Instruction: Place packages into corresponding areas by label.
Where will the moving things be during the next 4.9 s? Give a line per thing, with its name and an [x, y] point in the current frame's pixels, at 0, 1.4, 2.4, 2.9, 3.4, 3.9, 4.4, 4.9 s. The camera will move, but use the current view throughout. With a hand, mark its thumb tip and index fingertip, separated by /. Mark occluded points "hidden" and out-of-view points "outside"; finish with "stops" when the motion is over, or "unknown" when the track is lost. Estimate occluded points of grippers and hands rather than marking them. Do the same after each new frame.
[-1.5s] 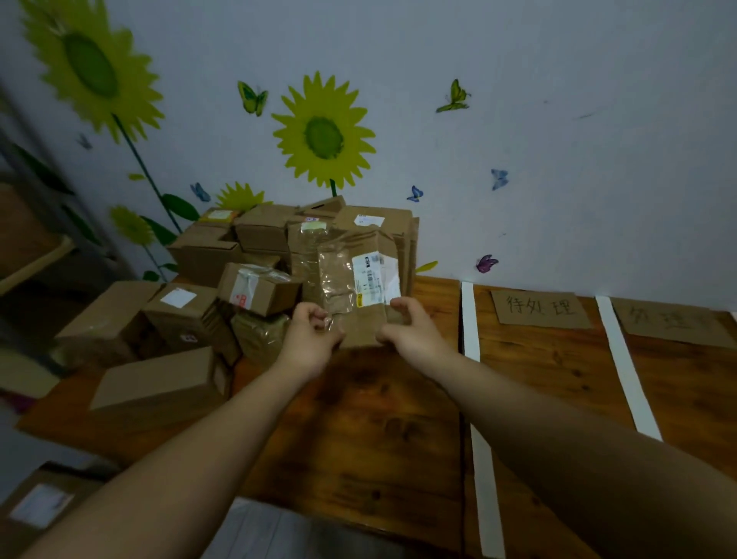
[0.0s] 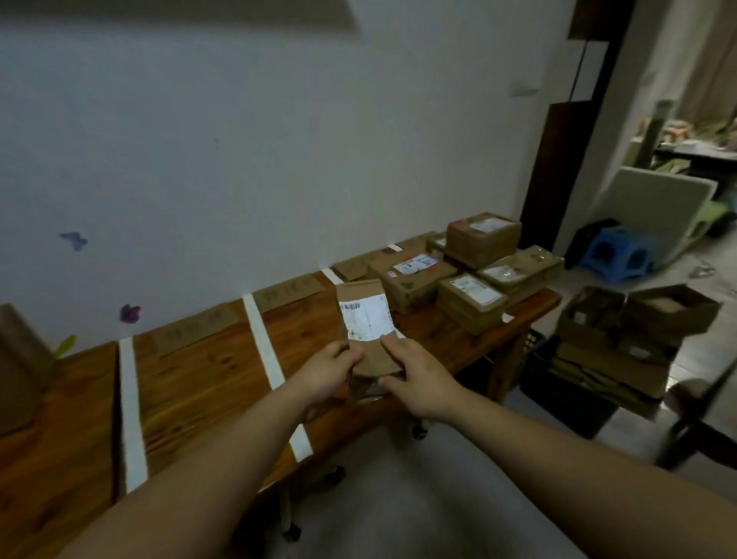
small narrow taped cardboard box with white label: [368, 337] [442, 315] hidden hidden hidden hidden hidden [449, 314]
left hand: [360, 341]/[358, 337] [454, 310]/[441, 302] outside outside outside outside outside outside
right hand: [375, 375]/[377, 329] [463, 319]/[449, 300] [22, 404]/[20, 369] outside outside outside outside outside

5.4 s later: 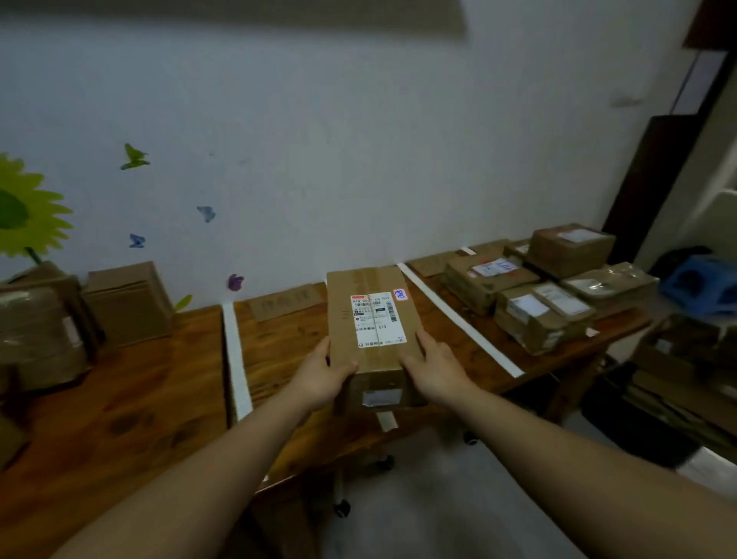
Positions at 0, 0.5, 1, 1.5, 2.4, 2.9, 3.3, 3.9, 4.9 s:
large cardboard box with shipping label and blue-red sticker: [373, 334] [438, 332] [420, 310] [424, 294] [415, 290] stops
small cardboard box with red-printed tape: outside outside outside outside outside outside outside outside [236, 292]
left hand: [358, 357]/[343, 329] [433, 344]/[420, 333] [420, 329]/[412, 314] [426, 319]/[408, 297] [130, 359]/[71, 342] outside outside outside [218, 313]/[215, 296]
right hand: [399, 344]/[411, 319] [460, 331]/[459, 321] [440, 322]/[439, 314] [445, 309]/[442, 299] [211, 322]/[214, 297] outside/[8, 358] outside outside [226, 320]/[246, 281]

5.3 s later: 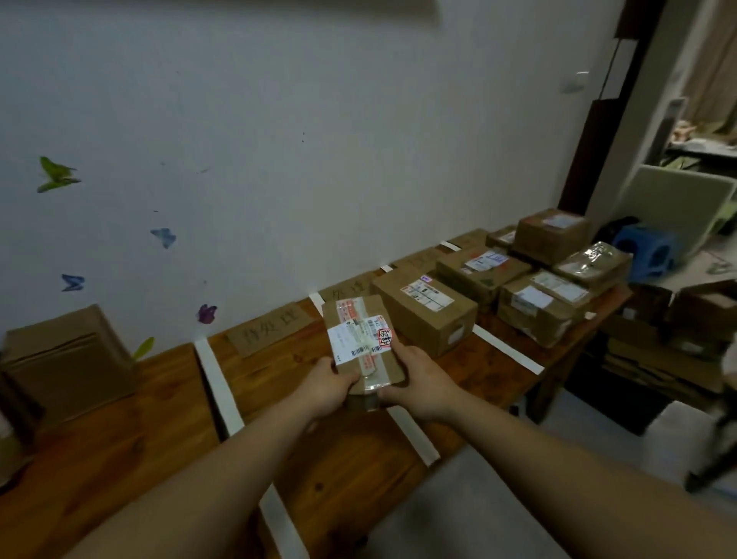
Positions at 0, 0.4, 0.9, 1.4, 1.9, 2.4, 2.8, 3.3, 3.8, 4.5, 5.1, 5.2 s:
small cardboard box with red-printed tape: [363, 346] [370, 334] [378, 337] [376, 322] stops
small box wrapped in glossy yellowish tape: outside outside outside outside outside outside outside outside outside [171, 477] [289, 390] [290, 383]
left hand: [356, 365]/[347, 359] [371, 339]/[354, 323] [394, 344]/[379, 326] [357, 338]/[328, 325] [91, 479]/[12, 465] outside outside outside outside [143, 484]/[127, 428] [277, 391]/[257, 370] [280, 386]/[259, 367]
right hand: [372, 389]/[382, 328] [389, 351]/[384, 321] [407, 354]/[390, 323] [370, 330]/[357, 309] [201, 407]/[201, 372] outside outside outside outside [193, 454]/[218, 394] [309, 410]/[310, 358] [310, 402]/[307, 355]

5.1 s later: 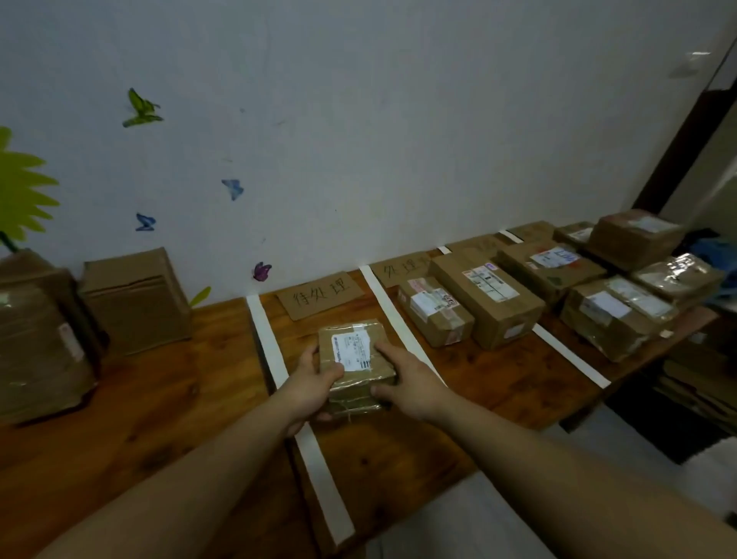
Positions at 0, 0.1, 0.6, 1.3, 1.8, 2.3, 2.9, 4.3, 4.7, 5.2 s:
small box wrapped in glossy yellowish tape: [355, 364] [353, 360] [360, 348] [376, 320] [379, 311] stops
cardboard box with blue-white label and white end sticker: outside outside outside outside outside outside outside outside [217, 326] [321, 374]
left hand: [342, 363]/[321, 338] [341, 357]/[319, 335] [360, 348]/[341, 325] [378, 319]/[360, 297] [263, 322]/[231, 309] outside outside outside [144, 428]/[126, 397] [303, 402]/[284, 368]
right hand: [372, 387]/[376, 334] [369, 378]/[369, 330] [376, 359]/[366, 332] [393, 324]/[382, 303] [312, 314]/[306, 288] outside outside outside [213, 436]/[258, 358] [342, 396]/[344, 357]

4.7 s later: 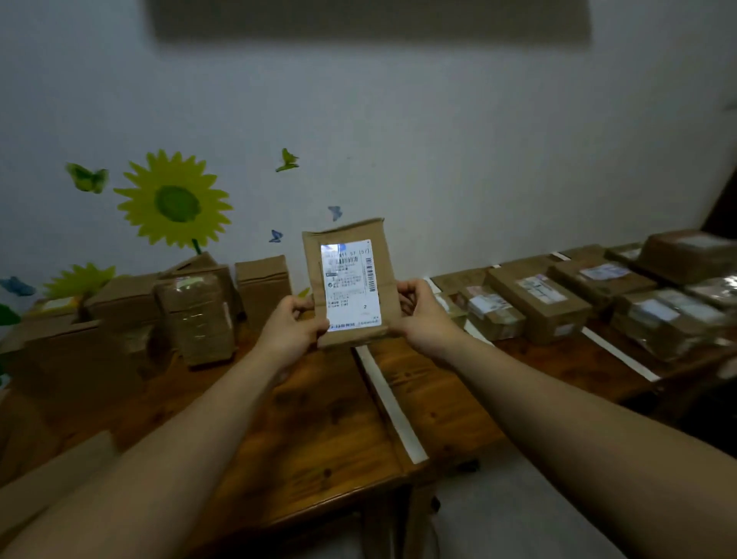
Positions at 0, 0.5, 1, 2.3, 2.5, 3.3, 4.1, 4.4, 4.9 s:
cardboard box with blue-white label and white end sticker: [351, 284] [406, 336] [405, 338] hidden hidden [397, 324] stops
creased cardboard box with shipping label and corner sticker: [264, 288] [264, 288] [264, 288] [264, 288] [266, 288] [272, 311] [253, 271] [299, 326] [454, 352]
left hand: [328, 322]/[318, 307] [396, 348]/[380, 328] [404, 353]/[408, 333] [228, 293]/[210, 276] [244, 290]/[233, 268] [246, 279]/[238, 290] [217, 322]/[200, 299] [273, 345]/[259, 326] [448, 361]/[431, 346]
right hand: [368, 324]/[389, 288] [426, 341]/[425, 319] [428, 360]/[418, 338] [270, 295]/[278, 277] [275, 288]/[281, 276] [278, 281]/[294, 280] [266, 311]/[282, 293] [313, 337]/[331, 318] [477, 360]/[482, 342]

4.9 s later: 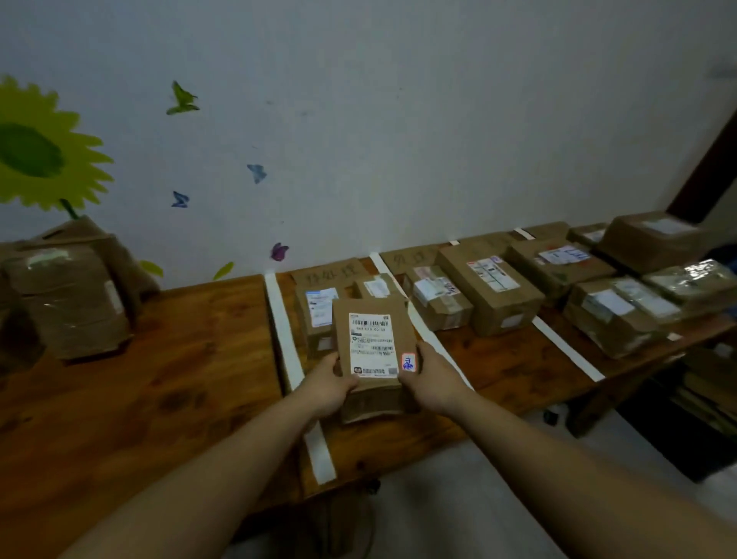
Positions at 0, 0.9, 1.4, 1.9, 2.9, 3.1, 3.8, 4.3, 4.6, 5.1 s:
creased cardboard box with shipping label and corner sticker: [374, 355] [425, 335] [410, 335] [410, 335] [410, 335] [410, 335] [410, 335] [410, 335] [410, 335] hidden
long cardboard box with handwriting and barcode label: outside outside outside outside outside outside [371, 383] [644, 335] outside outside
left hand: [359, 372]/[345, 349] [351, 335]/[331, 312] outside outside outside outside [301, 372]/[296, 339] [563, 319]/[548, 289] outside/[718, 308] outside
right hand: [396, 368]/[408, 344] [382, 324]/[386, 307] [11, 428]/[57, 383] outside outside/[2, 392] [3, 392]/[39, 401] [423, 383]/[445, 351] [687, 364]/[715, 349] outside outside

